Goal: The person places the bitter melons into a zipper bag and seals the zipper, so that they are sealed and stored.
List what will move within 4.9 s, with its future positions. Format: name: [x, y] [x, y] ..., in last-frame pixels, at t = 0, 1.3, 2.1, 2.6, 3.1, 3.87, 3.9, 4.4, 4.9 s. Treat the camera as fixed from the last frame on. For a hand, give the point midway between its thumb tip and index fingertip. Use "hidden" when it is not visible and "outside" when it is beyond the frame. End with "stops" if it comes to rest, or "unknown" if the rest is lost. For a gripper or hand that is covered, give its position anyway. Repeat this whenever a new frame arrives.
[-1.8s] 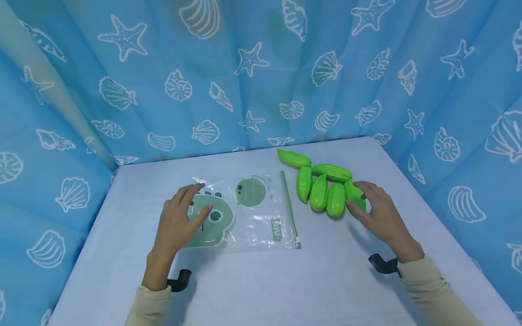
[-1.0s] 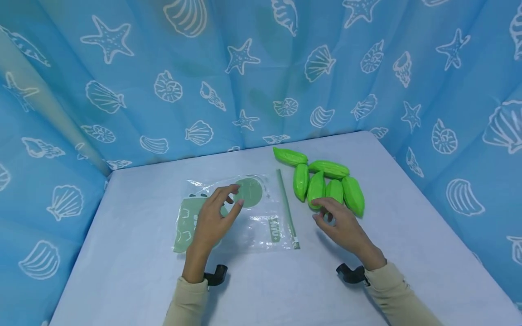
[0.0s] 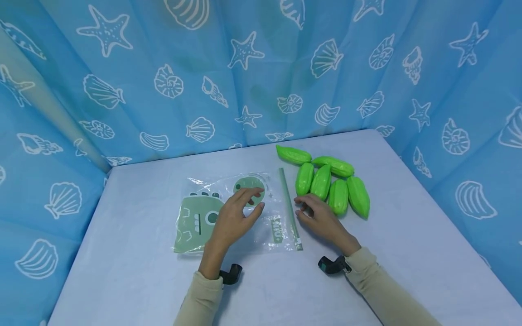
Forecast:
left hand: [268, 196] [291, 202] [292, 205] [289, 208] [282, 203] [282, 204] [282, 204] [276, 201] [270, 201]

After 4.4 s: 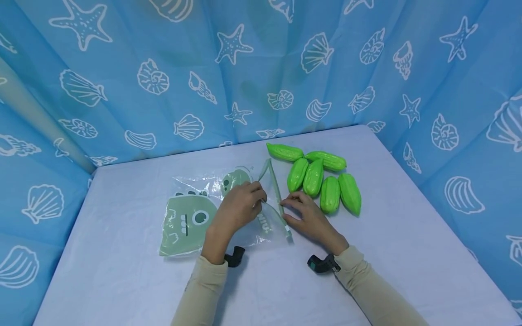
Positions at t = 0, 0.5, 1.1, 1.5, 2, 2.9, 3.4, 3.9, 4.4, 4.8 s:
green bitter melon: [350, 194] [350, 194] [350, 194] [350, 194] [350, 194] [357, 177] [338, 156] [329, 153] [306, 155] [293, 161]
right hand: [285, 208] [285, 209] [290, 205] [343, 175] [352, 172] [361, 161] [349, 146] [340, 143] [322, 151] [310, 157]

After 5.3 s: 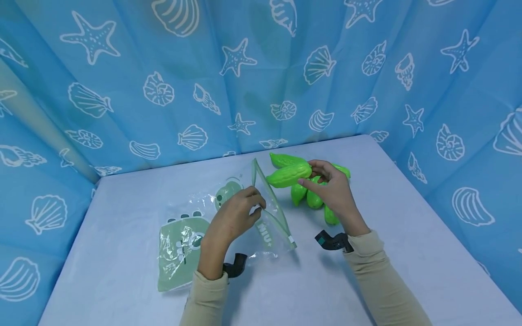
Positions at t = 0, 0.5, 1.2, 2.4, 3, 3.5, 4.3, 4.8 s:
green bitter melon: [290, 175] [284, 178] [272, 189] [262, 198] [263, 206] [264, 210] stops
right hand: [305, 171] [300, 174] [287, 182] [278, 191] [282, 190] [317, 174] [338, 184] [337, 192]

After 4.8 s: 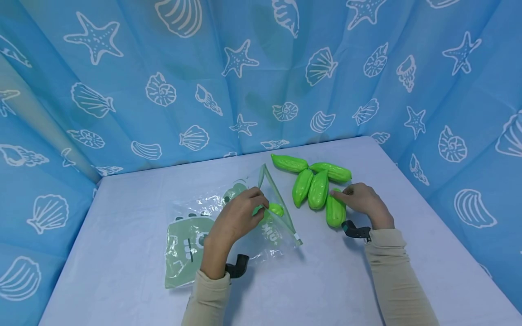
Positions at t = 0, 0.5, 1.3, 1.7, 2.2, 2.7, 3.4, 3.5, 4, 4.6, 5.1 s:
green bitter melon: [335, 209] [340, 210] [332, 179] [322, 170] [310, 176] [291, 184] [280, 189] [279, 190] [272, 197] stops
right hand: [339, 193] [340, 193] [341, 168] [335, 161] [320, 171] [304, 178] [294, 182] [292, 183] [285, 190] [282, 193] [300, 183]

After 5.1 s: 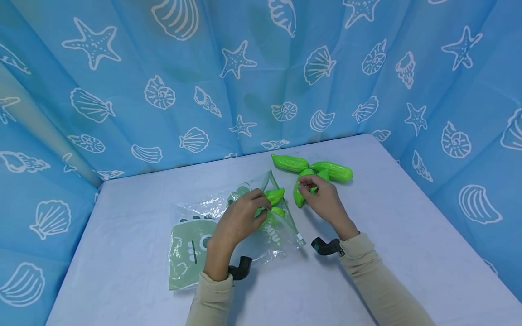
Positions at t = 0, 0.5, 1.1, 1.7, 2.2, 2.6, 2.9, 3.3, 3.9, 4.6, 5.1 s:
green bitter melon: [269, 216] [269, 216] [269, 216] [270, 216] [269, 216] [270, 216] [269, 216] [269, 216] [268, 217] [261, 225] [258, 231]
green bitter melon: [321, 181] [321, 181] [318, 190] [322, 191] [323, 186] [319, 184] [320, 182] [311, 183] [292, 192] [284, 196] [279, 199]
right hand: [301, 183] [320, 174] [324, 179] [326, 181] [328, 175] [326, 174] [325, 172] [316, 176] [299, 186] [290, 193] [283, 200]

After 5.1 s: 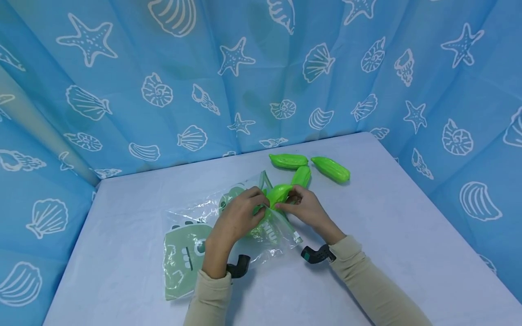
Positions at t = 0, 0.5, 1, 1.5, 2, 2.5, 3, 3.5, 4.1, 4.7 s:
green bitter melon: [256, 230] [254, 233] [250, 236] [246, 241] [244, 245] stops
green bitter melon: [277, 197] [273, 199] [269, 202] [266, 206] [267, 210] stops
right hand: [282, 198] [280, 197] [279, 197] [278, 202] [284, 199] [306, 180] [308, 171] [313, 172] [313, 172] [306, 174]

